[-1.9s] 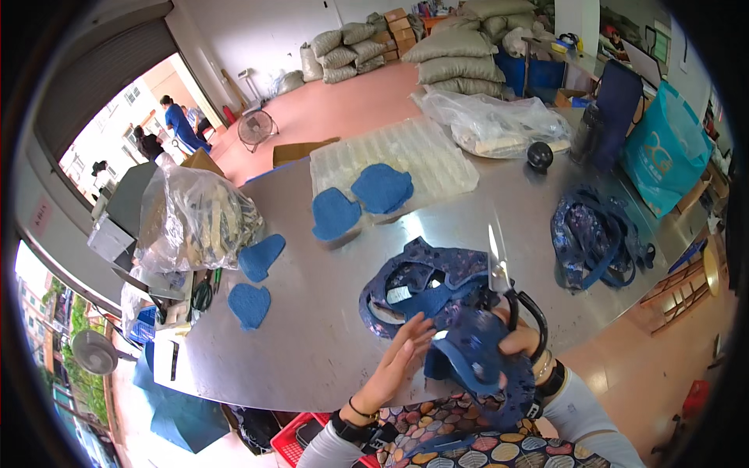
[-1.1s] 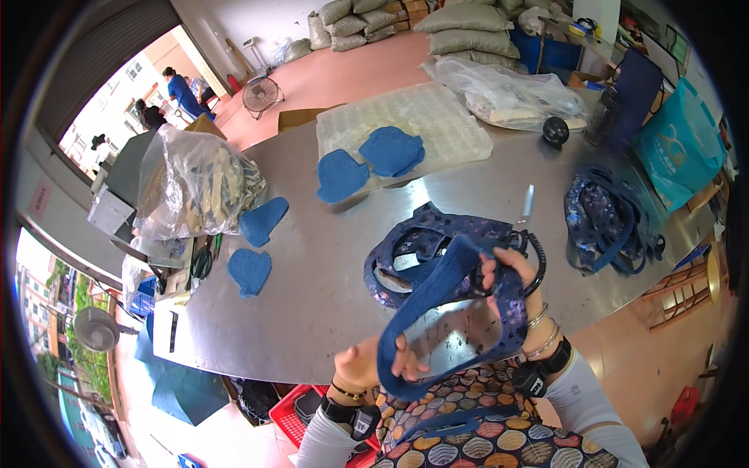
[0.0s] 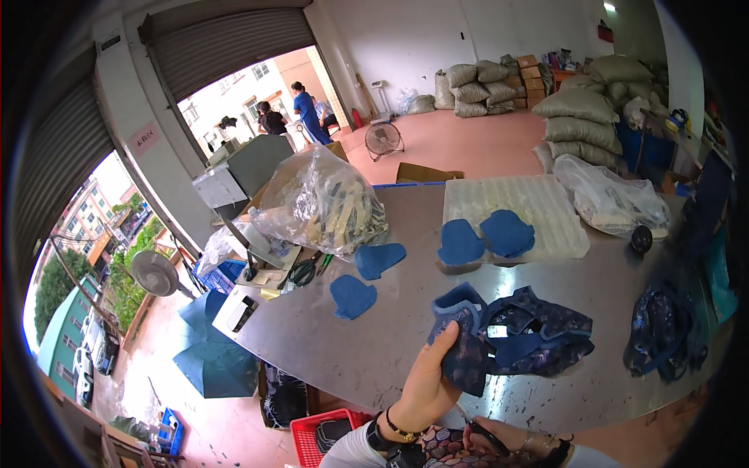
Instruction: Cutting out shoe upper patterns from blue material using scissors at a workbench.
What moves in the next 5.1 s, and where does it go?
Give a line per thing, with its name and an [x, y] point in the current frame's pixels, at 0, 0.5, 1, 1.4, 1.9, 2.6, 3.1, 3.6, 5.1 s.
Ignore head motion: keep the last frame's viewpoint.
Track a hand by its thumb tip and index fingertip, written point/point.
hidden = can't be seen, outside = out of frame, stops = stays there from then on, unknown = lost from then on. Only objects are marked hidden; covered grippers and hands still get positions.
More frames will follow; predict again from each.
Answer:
blue floral shoe upper: [463, 345] [469, 380] [463, 388] [464, 389] [463, 391] [466, 392] stops
black-handled scissors: [480, 429] [526, 378] [499, 403] [498, 410] stops
left hand: [451, 325]/[464, 323] [454, 359]/[455, 339] [451, 369]/[455, 350] [455, 374]/[456, 358] [457, 377]/[457, 362] [458, 378]/[460, 364] [460, 380]/[462, 365] [462, 381]/[461, 363] [461, 383]/[463, 369]
right hand: [472, 425]/[465, 434] [503, 414]/[496, 399] [518, 445]/[487, 435] [501, 443]/[477, 442] [496, 463]/[482, 444] [484, 413]/[470, 396] [487, 405]/[469, 389] [499, 413]/[472, 402] [495, 427]/[487, 445]

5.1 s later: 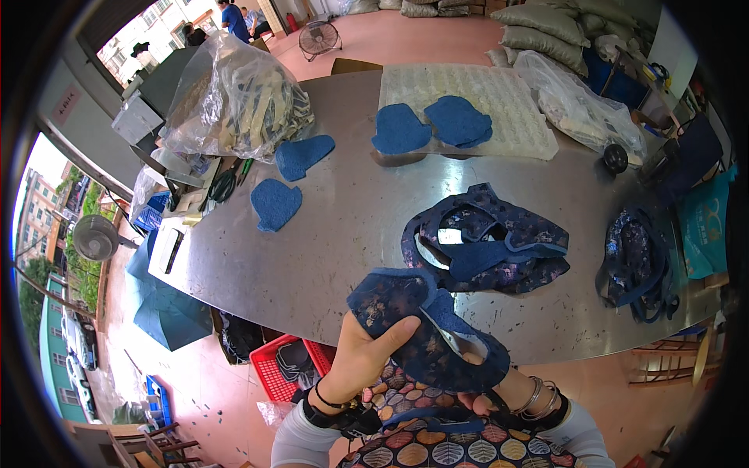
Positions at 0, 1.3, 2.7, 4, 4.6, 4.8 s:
blue floral shoe upper: [424, 336] [446, 340] [460, 323] [466, 336] [458, 339] [456, 341]
black-handled scissors: [459, 349] [478, 378] [473, 371] [478, 356] stops
left hand: [413, 319]/[413, 296] [425, 330]/[422, 322] [439, 321]/[432, 322] [448, 328]/[436, 330] [443, 328]/[430, 331] [442, 329]/[428, 332]
right hand: [461, 366]/[452, 386] [475, 386]/[473, 395] [483, 416]/[462, 371] [499, 417]/[448, 370] [491, 418]/[454, 374] [479, 415]/[470, 391]

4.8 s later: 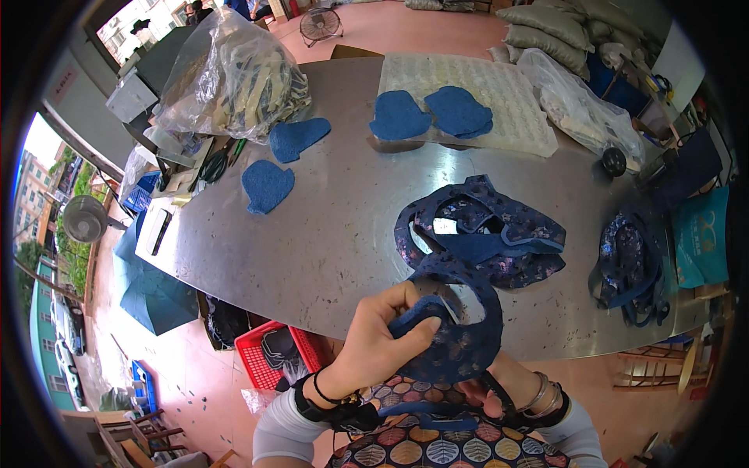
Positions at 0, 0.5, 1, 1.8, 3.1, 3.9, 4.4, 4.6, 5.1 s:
blue floral shoe upper: [452, 333] [445, 341] [444, 343] [442, 345] [433, 327] [426, 310] [425, 311] [426, 309] [431, 308]
left hand: [438, 321]/[423, 324] [428, 325]/[414, 324] [430, 330]/[411, 327] [430, 335]/[411, 331] [437, 318]/[431, 300] [431, 321]/[436, 254] [426, 323]/[440, 257] [427, 322]/[442, 255] [430, 315]/[438, 257]
right hand: [471, 411]/[461, 386] [484, 414]/[481, 393] [490, 414]/[456, 374] [501, 409]/[457, 374] [485, 419]/[448, 374] [490, 392]/[478, 393] [486, 403]/[490, 400] [488, 401]/[492, 401] [491, 409]/[491, 401]

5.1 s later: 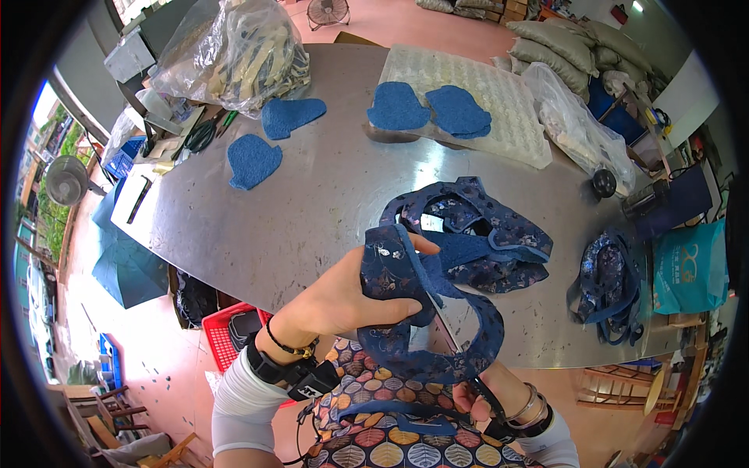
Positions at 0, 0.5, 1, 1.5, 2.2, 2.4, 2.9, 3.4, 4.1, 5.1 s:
blue floral shoe upper: [419, 304] [420, 307] [421, 304] [418, 316] [416, 314] [420, 310] [413, 321] [413, 322] [415, 322] [420, 316]
black-handled scissors: [459, 350] [458, 351] [456, 351] [449, 336] [446, 330] [449, 325] [450, 358] [447, 360] [447, 358] [446, 352]
left hand: [418, 311]/[430, 252] [422, 317]/[439, 249] [426, 313]/[437, 242] [420, 289]/[412, 258] [420, 292]/[415, 264] [417, 290]/[414, 264] [411, 322]/[412, 287] [416, 338]/[416, 264] [423, 337]/[422, 266] [425, 322]/[416, 249]
right hand: [469, 413]/[466, 405] [455, 411]/[465, 407] [459, 400]/[453, 400] [459, 408]/[415, 357] [448, 401]/[411, 363] [460, 396]/[423, 366] [454, 415]/[446, 395] [456, 411]/[440, 391] [456, 412]/[457, 409] [448, 420]/[452, 408]

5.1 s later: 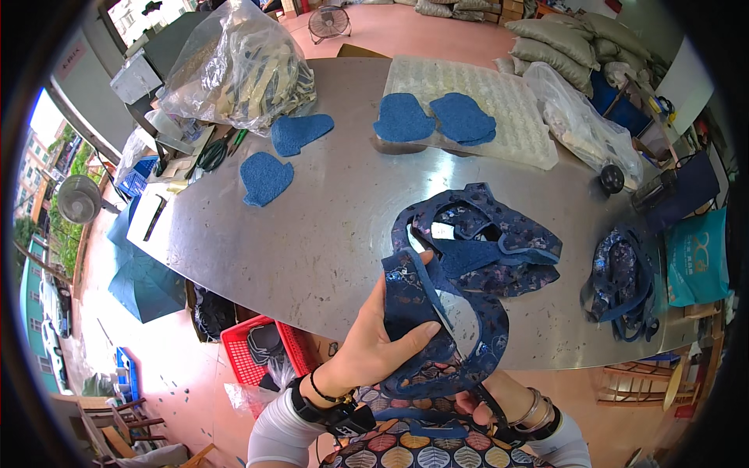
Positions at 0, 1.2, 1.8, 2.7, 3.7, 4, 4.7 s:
blue floral shoe upper: [431, 322] [441, 324] [441, 323] [437, 328] [444, 317] stops
black-handled scissors: [460, 357] [467, 350] [464, 347] [459, 351] [464, 346] [463, 346] [462, 340]
left hand: [436, 328]/[424, 258] [440, 326]/[424, 263] [444, 325]/[422, 252] [422, 299]/[425, 259] [440, 316]/[428, 249] stops
right hand: [462, 423]/[467, 411] [491, 413]/[447, 384] [459, 416]/[464, 405] [465, 412]/[462, 400] [471, 407]/[455, 395] [475, 414]/[460, 400] [459, 416]/[443, 371]

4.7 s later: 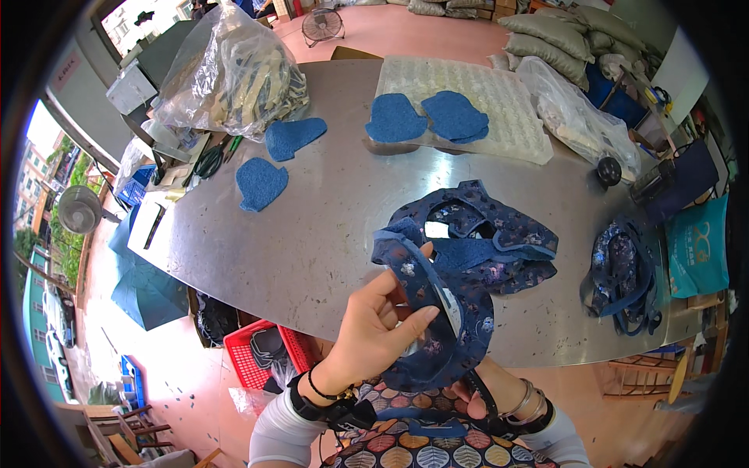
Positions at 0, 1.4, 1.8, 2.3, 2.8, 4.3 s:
blue floral shoe upper: [438, 311] [440, 306] [438, 303] [435, 304] [432, 299] [433, 296]
left hand: [431, 314]/[427, 260] [428, 304]/[428, 266] [427, 306]/[423, 256] [424, 306]/[421, 259] [420, 298]/[420, 260] [428, 301]/[427, 268]
right hand: [455, 415]/[439, 370] [465, 419]/[440, 363] [477, 414]/[440, 368] [469, 416]/[444, 358] [459, 414]/[442, 353] [471, 413]/[449, 350]

